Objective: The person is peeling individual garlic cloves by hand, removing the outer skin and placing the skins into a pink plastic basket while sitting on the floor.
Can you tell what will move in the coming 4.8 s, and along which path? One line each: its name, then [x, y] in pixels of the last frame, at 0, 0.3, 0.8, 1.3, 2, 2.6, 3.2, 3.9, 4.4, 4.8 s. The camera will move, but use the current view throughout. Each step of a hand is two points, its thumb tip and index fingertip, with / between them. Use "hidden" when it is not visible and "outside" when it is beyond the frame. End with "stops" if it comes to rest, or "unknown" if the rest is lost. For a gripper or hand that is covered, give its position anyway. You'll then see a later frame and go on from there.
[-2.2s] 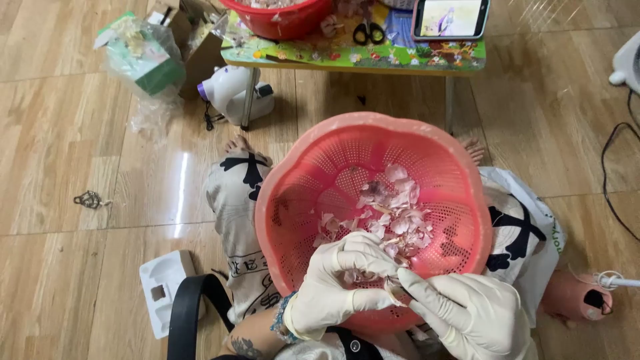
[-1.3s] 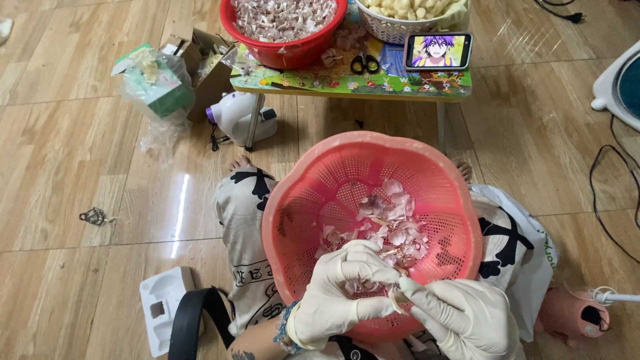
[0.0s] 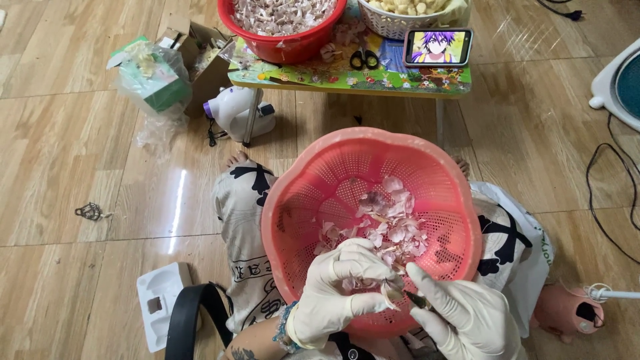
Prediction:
garlic clove: [392, 293] [389, 295] [389, 297] [385, 297] [387, 288] [383, 294] [388, 301] [393, 311] [393, 311] [384, 287]
small paring knife: [419, 301] hidden hidden hidden [411, 308] hidden hidden hidden hidden [434, 276]
left hand: [388, 311]/[387, 279] [388, 312]/[386, 280] [388, 316]/[385, 284] [383, 312]/[383, 284] [379, 301]/[386, 274] [379, 307]/[384, 280] [390, 311]/[395, 289] [388, 319]/[398, 298] [387, 321]/[399, 295] [377, 303]/[383, 273]
right hand: [412, 310]/[415, 270] [413, 314]/[403, 289] [414, 316]/[403, 292] [409, 315]/[399, 297] [408, 317]/[409, 274] [411, 324]/[394, 294] [417, 314]/[405, 300] [422, 307]/[414, 290] [455, 290]/[455, 264] [432, 282]/[439, 236]

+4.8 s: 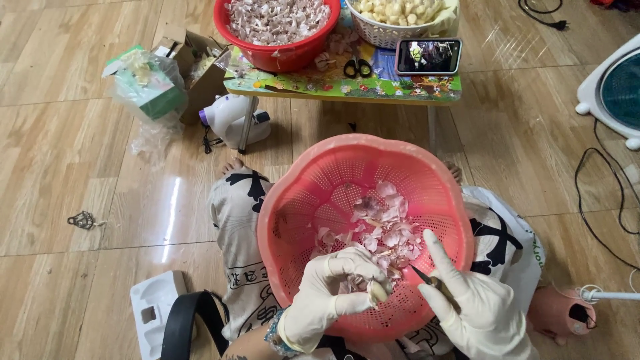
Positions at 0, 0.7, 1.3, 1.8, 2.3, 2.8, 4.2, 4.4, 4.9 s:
garlic clove: [378, 291] [394, 308] [396, 308] [394, 304] [394, 309] [396, 310] [388, 288] stops
small paring knife: [427, 279] [406, 319] [417, 311] [426, 303] [408, 319] hidden hidden hidden hidden
left hand: [371, 307]/[377, 277] [393, 327]/[394, 295] [393, 323]/[394, 299] [390, 319]/[394, 291] [394, 327]/[393, 299] [393, 327]/[393, 297] [381, 300]/[386, 273] [380, 305]/[386, 278] [384, 306]/[390, 282]
right hand: [426, 285]/[431, 240] [404, 326]/[398, 291] [416, 309]/[407, 284] [427, 309]/[429, 268] [415, 327]/[401, 293] [421, 318]/[407, 291] [416, 317]/[403, 291] [416, 318]/[402, 292] [412, 316]/[404, 287]

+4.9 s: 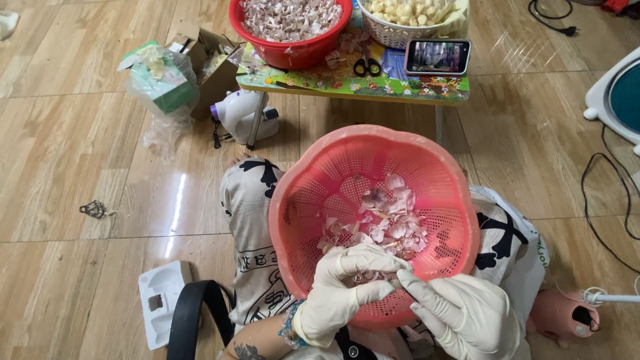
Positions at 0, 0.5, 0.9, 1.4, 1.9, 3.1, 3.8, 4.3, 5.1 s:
left hand: [391, 294]/[396, 270] [395, 290]/[394, 269] [398, 303]/[398, 274] [397, 299]/[396, 269] [387, 287]/[386, 267] [389, 293]/[389, 266] [394, 302]/[389, 272] [392, 302]/[387, 273] [389, 302]/[384, 275]
right hand: [418, 305]/[409, 277] [416, 296]/[407, 267] [414, 300]/[407, 277] [415, 299]/[415, 263] [413, 306]/[409, 261] [414, 308]/[399, 279] [412, 310]/[399, 281] stops

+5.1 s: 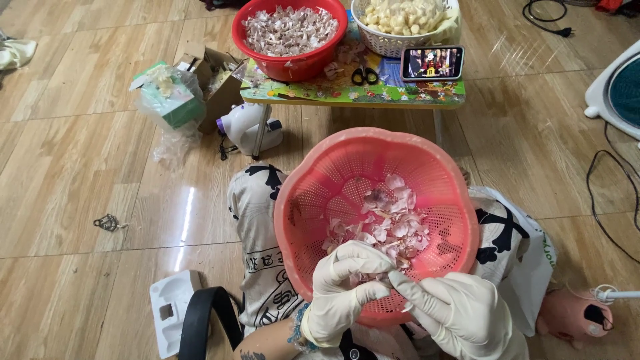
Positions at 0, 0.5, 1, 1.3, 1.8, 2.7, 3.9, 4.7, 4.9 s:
garlic clove: [387, 280] [389, 280] [387, 277] [392, 276] [397, 282] [395, 302] [402, 328] [394, 287] [392, 280]
small paring knife: hidden hidden [407, 297] hidden hidden hidden hidden [449, 284] [447, 287]
left hand: [388, 295]/[383, 269] [392, 293]/[388, 267] [390, 287]/[392, 263] [395, 292]/[397, 268] [394, 297]/[396, 275] [383, 313]/[397, 301] [390, 339]/[408, 327] [389, 293]/[408, 276] [385, 283]/[399, 269]
right hand: [413, 302]/[398, 280] [423, 297]/[408, 268] [409, 306]/[404, 271] [414, 309]/[398, 286] [418, 320]/[401, 291] [423, 318]/[412, 308] [457, 294]/[457, 269] [447, 294]/[447, 254] [446, 292]/[446, 258]

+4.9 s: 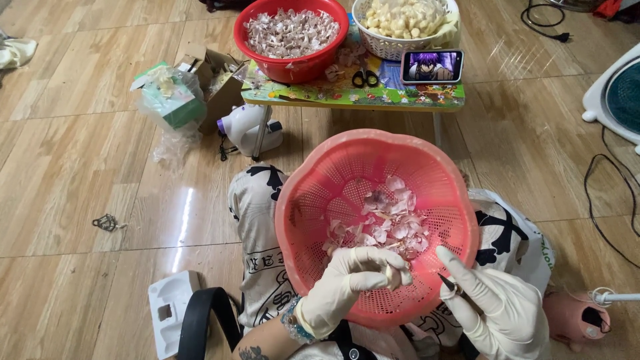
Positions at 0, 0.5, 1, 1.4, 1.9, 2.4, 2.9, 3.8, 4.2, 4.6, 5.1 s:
garlic clove: [393, 277] [391, 273] [391, 283] [395, 283] [399, 295] [404, 296] [403, 303] [404, 286] hidden hidden hidden
small paring knife: [448, 284] [447, 286] [445, 287] [440, 305] [438, 314] [441, 322] [437, 325] [445, 312] [427, 277] [408, 285] hidden
left hand: [386, 281]/[400, 266] [386, 286]/[386, 265] [385, 288]/[388, 271] [389, 294]/[380, 276] [392, 307]/[378, 290] [395, 298]/[396, 285] [389, 301]/[389, 304] [391, 301]/[401, 260] [384, 272]/[385, 248] [388, 282]/[389, 250] [390, 283]/[390, 257]
right hand: [446, 289]/[446, 255] [446, 297]/[444, 258] [445, 299]/[442, 261] [407, 313]/[414, 265] [407, 305]/[410, 279] [412, 312]/[413, 288] [407, 315]/[409, 291] [405, 297]/[414, 279] [420, 277]/[418, 226] [405, 291]/[408, 259] [407, 294]/[397, 272]

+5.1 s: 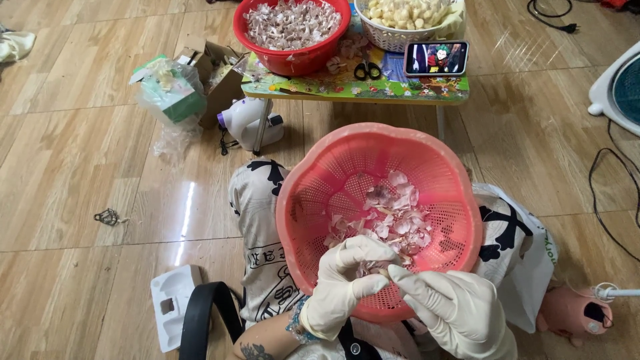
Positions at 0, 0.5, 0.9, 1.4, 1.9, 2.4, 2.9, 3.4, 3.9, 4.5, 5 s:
garlic clove: [388, 273] [390, 279] [399, 290] [401, 291] [390, 269] [391, 275] [390, 275] [395, 280] [405, 302] [400, 285] [400, 287]
left hand: [390, 284]/[391, 258] [387, 291]/[400, 271] [390, 299]/[401, 289] [392, 303]/[399, 293] [389, 285]/[392, 255] [392, 286]/[393, 262] [390, 285]/[392, 263] [396, 293]/[400, 273] [402, 317]/[411, 304] [394, 299]/[399, 276] [394, 296]/[400, 277]
right hand: [407, 295]/[397, 273] [416, 294]/[410, 276] [423, 290]/[419, 272] [448, 275]/[448, 257] [417, 297]/[419, 258] [415, 299]/[405, 269] [415, 297]/[404, 274] [421, 294]/[413, 271] [426, 290]/[419, 265] [420, 308]/[410, 274] [420, 299]/[407, 268]

